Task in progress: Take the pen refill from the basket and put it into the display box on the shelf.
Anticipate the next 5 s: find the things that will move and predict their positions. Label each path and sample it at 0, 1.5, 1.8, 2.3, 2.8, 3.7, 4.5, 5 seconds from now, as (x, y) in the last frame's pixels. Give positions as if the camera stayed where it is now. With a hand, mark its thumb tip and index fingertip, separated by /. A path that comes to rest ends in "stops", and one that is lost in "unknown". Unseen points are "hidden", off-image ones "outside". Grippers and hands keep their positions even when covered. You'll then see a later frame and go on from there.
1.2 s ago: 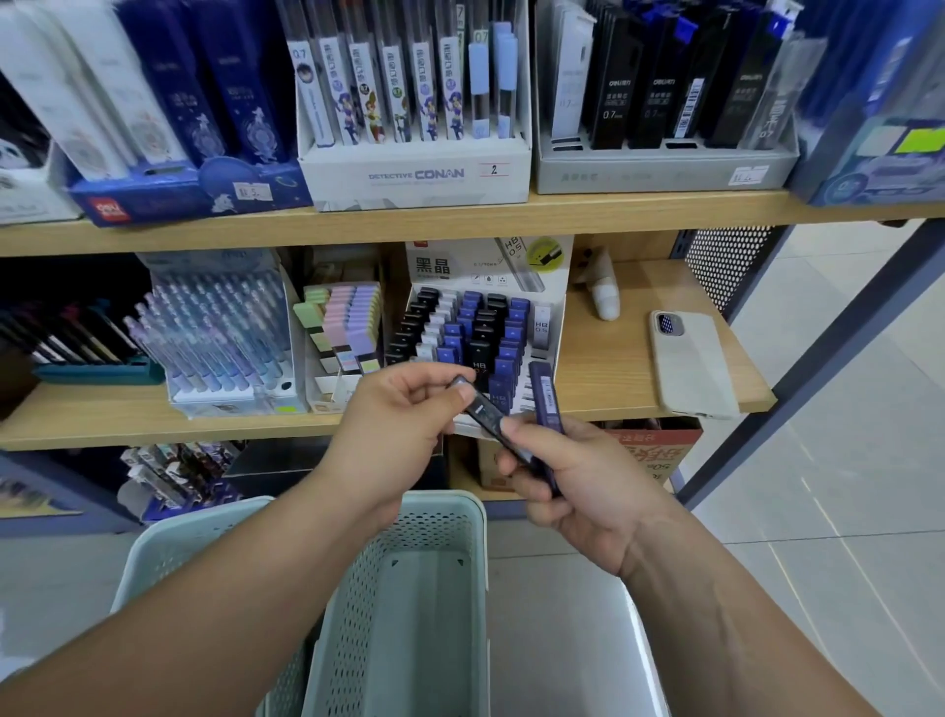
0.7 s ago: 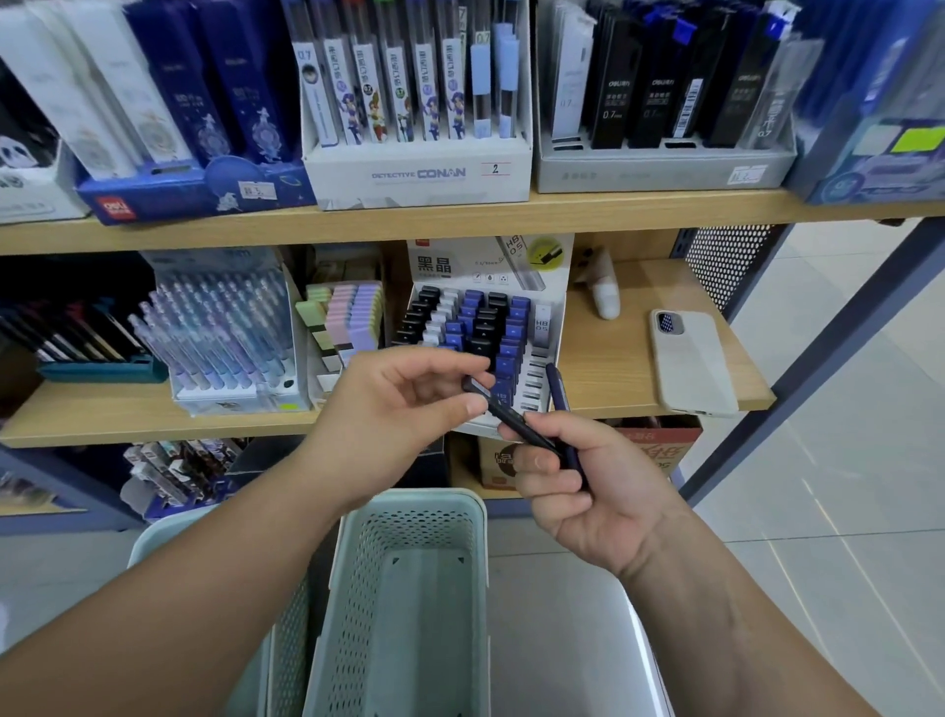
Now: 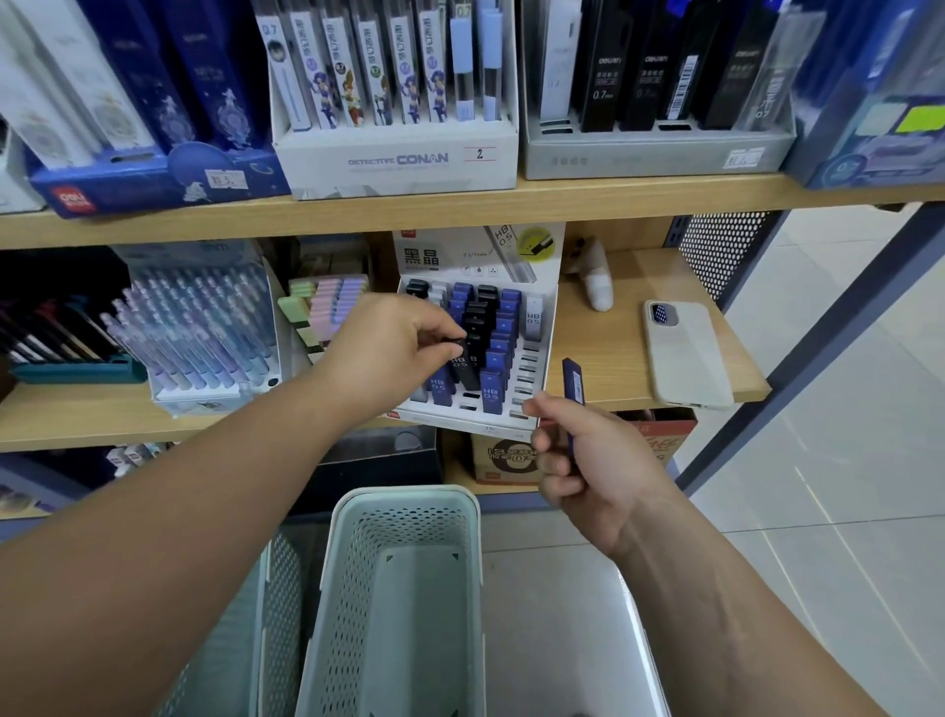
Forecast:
blue refill case: (574, 408) (533, 439) (492, 411) (554, 372) (571, 341) (536, 315) (532, 324) (531, 322)
white display box of black and blue refills: (478, 334) (478, 334) (478, 334) (478, 334) (457, 339) (460, 334) (461, 335) (471, 338)
left hand: (455, 345)/(460, 333) (502, 382)/(515, 376) (452, 400)/(452, 404) (430, 386)/(423, 316) (435, 422)/(428, 316) (433, 421)/(420, 339) (432, 416)/(432, 336) (332, 423)/(308, 373)
right hand: (531, 398)/(524, 410) (520, 391)/(475, 434) (512, 412)/(515, 409) (577, 357)/(597, 346) (612, 318)/(609, 298) (550, 298)/(546, 287) (541, 317)/(536, 295) (528, 427)/(547, 370)

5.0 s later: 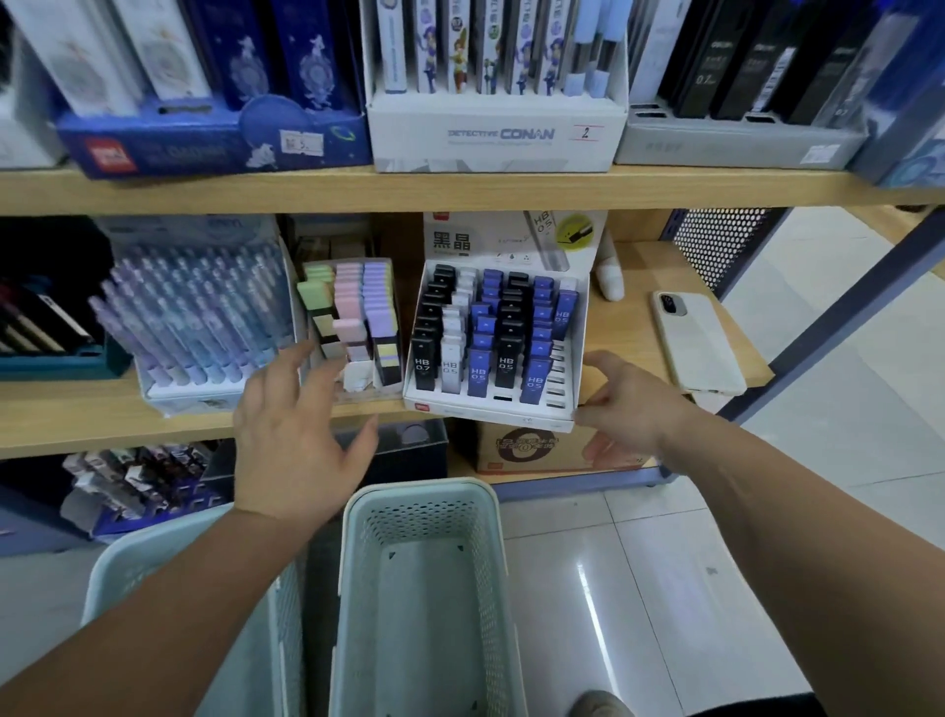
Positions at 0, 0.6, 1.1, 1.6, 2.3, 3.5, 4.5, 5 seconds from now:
white display box of black and blue refills: (499, 328) (476, 313) (466, 309) stops
left hand: (371, 419)/(337, 366) (384, 441)/(360, 375) (436, 375)/(404, 297) (415, 377)/(400, 296) (334, 366)/(342, 303) (337, 314)/(334, 282) (336, 320)/(330, 287) (338, 345)/(324, 278)
right hand: (567, 417)/(577, 360) (551, 361)/(550, 342) (480, 324)/(493, 272) (440, 358)/(438, 287) (396, 335)/(398, 282) (362, 305)/(380, 291) (362, 301)/(370, 272) (381, 296)/(390, 268)

